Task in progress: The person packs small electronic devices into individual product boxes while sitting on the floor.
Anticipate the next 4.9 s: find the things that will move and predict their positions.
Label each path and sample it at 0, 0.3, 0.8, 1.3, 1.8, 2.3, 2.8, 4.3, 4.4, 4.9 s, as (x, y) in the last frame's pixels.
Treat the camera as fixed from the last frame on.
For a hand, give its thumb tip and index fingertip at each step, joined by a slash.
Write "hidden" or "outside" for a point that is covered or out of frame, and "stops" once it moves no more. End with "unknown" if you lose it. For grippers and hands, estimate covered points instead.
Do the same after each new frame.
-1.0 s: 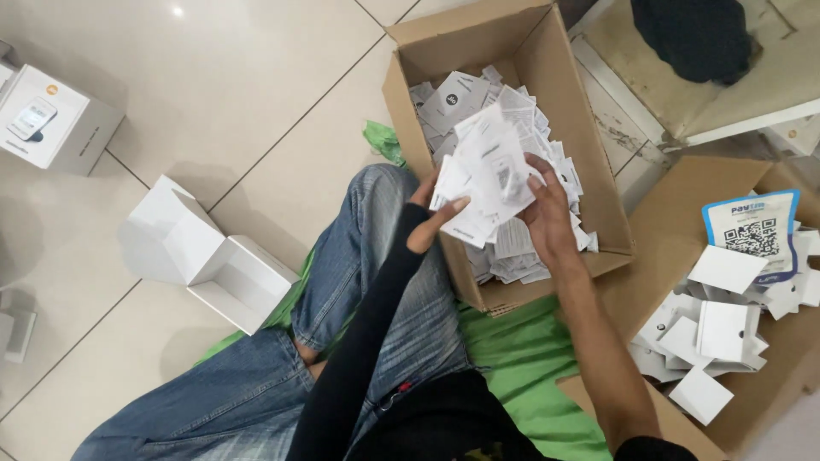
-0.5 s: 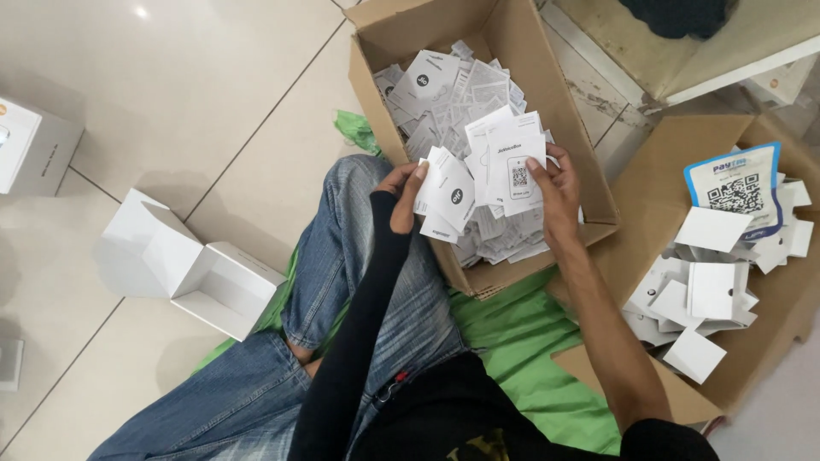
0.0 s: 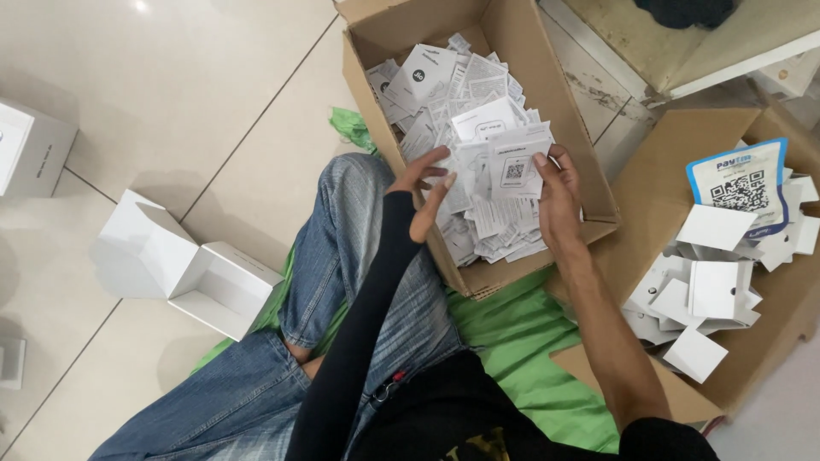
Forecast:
white Jio logo booklet: (449, 190) (453, 189) (460, 186) (418, 204) (401, 234) (412, 236) (412, 241) (262, 249) stops
white booklet with QR device picture: (518, 164) (503, 175) (511, 177) (530, 164) (515, 149) (499, 132) (482, 114) hidden hidden hidden
small white packet: hidden hidden hidden hidden hidden hidden (477, 203) hidden hidden outside
left hand: (447, 178)/(435, 145) (469, 181)/(463, 155) (432, 159)/(436, 150) (408, 193)/(406, 184) (367, 227)/(384, 237) (399, 231)/(401, 218) (377, 229)/(390, 210) outside outside outside
right hand: (539, 159)/(541, 149) (528, 166)/(527, 155) (532, 162)/(527, 152) (553, 149)/(554, 141) (503, 227)/(505, 207) (474, 229)/(466, 211) (489, 202)/(478, 191) outside outside outside

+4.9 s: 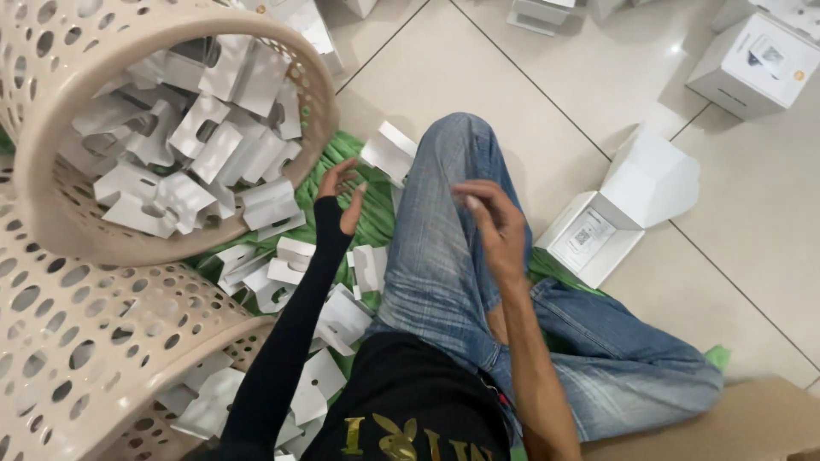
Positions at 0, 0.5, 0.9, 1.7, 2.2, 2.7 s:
folded white cardboard insert: (391, 151) (402, 143) (628, 173) (622, 231) (610, 215) (610, 215)
flat white cardboard insert with hole: (316, 383) hidden hidden hidden hidden (297, 379)
small white packet: (468, 200) (557, 274) (716, 284) hidden hidden hidden
left hand: (364, 187)/(352, 160) (393, 126)/(405, 116) (625, 165)/(652, 135) (627, 212)/(652, 202) (517, 268)/(531, 250) (300, 374)/(290, 359)
right hand: (470, 200)/(459, 191) (559, 273)/(551, 262) (717, 283)/(712, 268) (671, 236)/(700, 210) (558, 213)/(549, 199) (341, 346)/(330, 344)

